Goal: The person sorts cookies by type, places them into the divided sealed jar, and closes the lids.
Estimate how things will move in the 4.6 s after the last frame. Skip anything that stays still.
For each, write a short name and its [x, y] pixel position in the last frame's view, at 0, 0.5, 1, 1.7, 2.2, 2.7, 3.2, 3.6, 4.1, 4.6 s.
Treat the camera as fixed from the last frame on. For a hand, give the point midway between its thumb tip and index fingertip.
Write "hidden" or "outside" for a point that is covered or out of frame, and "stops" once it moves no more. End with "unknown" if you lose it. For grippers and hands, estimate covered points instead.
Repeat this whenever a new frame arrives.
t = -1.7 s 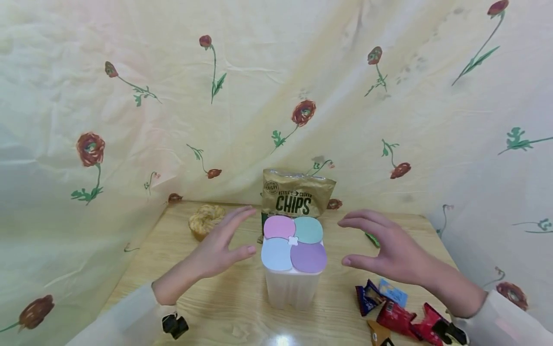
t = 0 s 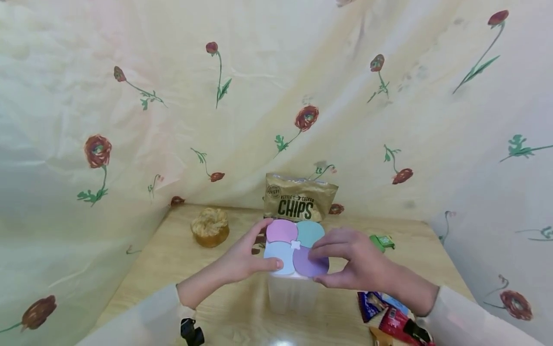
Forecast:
purple flip lid of the jar: [310, 262] [311, 261] [309, 256] [305, 242] stops
left hand: [285, 239] [286, 238] [286, 238] [286, 238] [292, 235] [300, 245] [305, 249] stops
right hand: [321, 270] [327, 270] [332, 261] [327, 234] [325, 233] [324, 233] [324, 233] [325, 233] [326, 234] [360, 236]

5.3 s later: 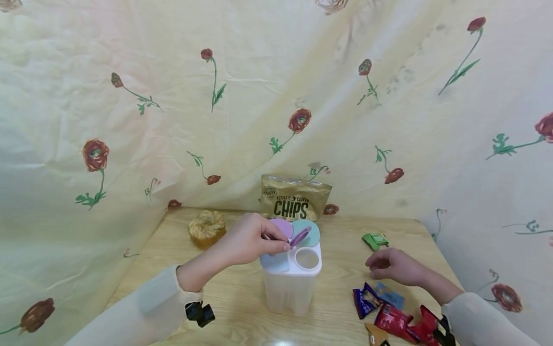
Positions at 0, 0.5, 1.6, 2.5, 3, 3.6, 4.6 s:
light blue cookie packet: [390, 295] [389, 294] [384, 285] [341, 247] [314, 244] [310, 254] [310, 255]
right hand: [376, 271] [393, 283] [390, 279] [355, 242] [334, 242] [326, 253] [325, 251]

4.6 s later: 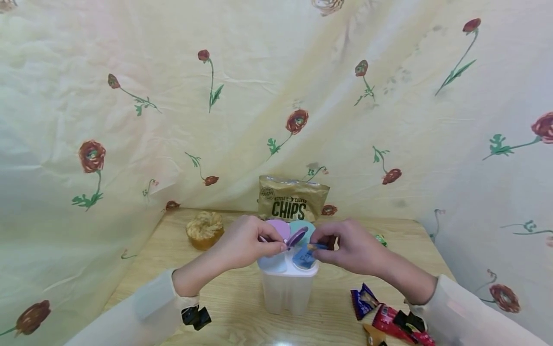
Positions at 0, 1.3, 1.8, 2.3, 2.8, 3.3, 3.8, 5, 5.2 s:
light blue cookie packet: [307, 256] [299, 297] stops
right hand: [322, 252] [321, 259] [344, 250] [365, 256] [372, 272] [385, 291] [384, 292] [380, 333] [379, 339]

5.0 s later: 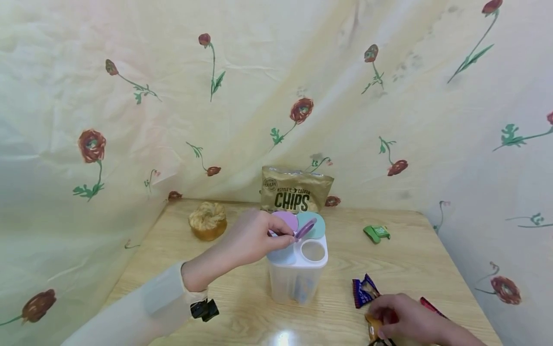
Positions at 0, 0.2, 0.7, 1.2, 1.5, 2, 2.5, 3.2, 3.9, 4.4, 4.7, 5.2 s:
black cookie packet: [382, 342] [379, 343] [376, 342] [375, 336] [370, 334] [367, 329] [362, 287] [331, 242] [314, 247] [312, 253] [312, 253] [302, 294]
right hand: [383, 325] [381, 331] [377, 326] [376, 324] [374, 324] [377, 325] [369, 279] [352, 236] [329, 242] [319, 250] stops

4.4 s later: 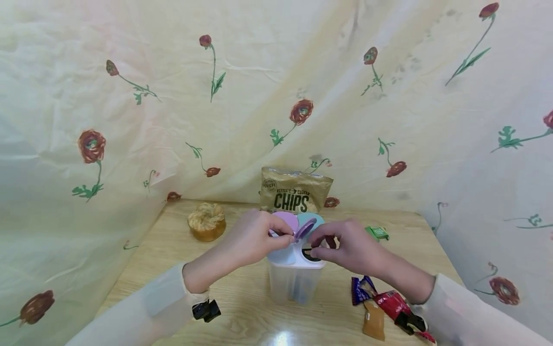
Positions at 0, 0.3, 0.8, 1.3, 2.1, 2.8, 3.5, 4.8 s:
black cookie packet: [312, 254] [312, 253] [302, 294] stops
orange cookie packet: [373, 320] [373, 320] [373, 320] [373, 320] [373, 320] [373, 320] [372, 320] [364, 303]
right hand: [319, 250] [320, 251] [323, 250] [357, 247] [384, 309] [388, 327] [381, 318] [372, 294]

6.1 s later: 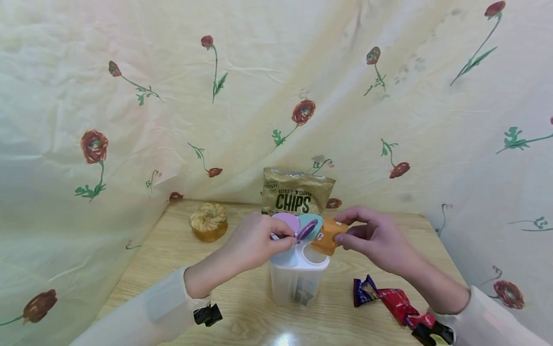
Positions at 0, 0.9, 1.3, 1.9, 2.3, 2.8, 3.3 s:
orange cookie packet: [328, 236] [318, 248] [316, 250] [312, 255] hidden hidden hidden
right hand: [346, 231] [336, 246] [334, 250] [326, 253] [320, 253] [341, 244] [379, 267]

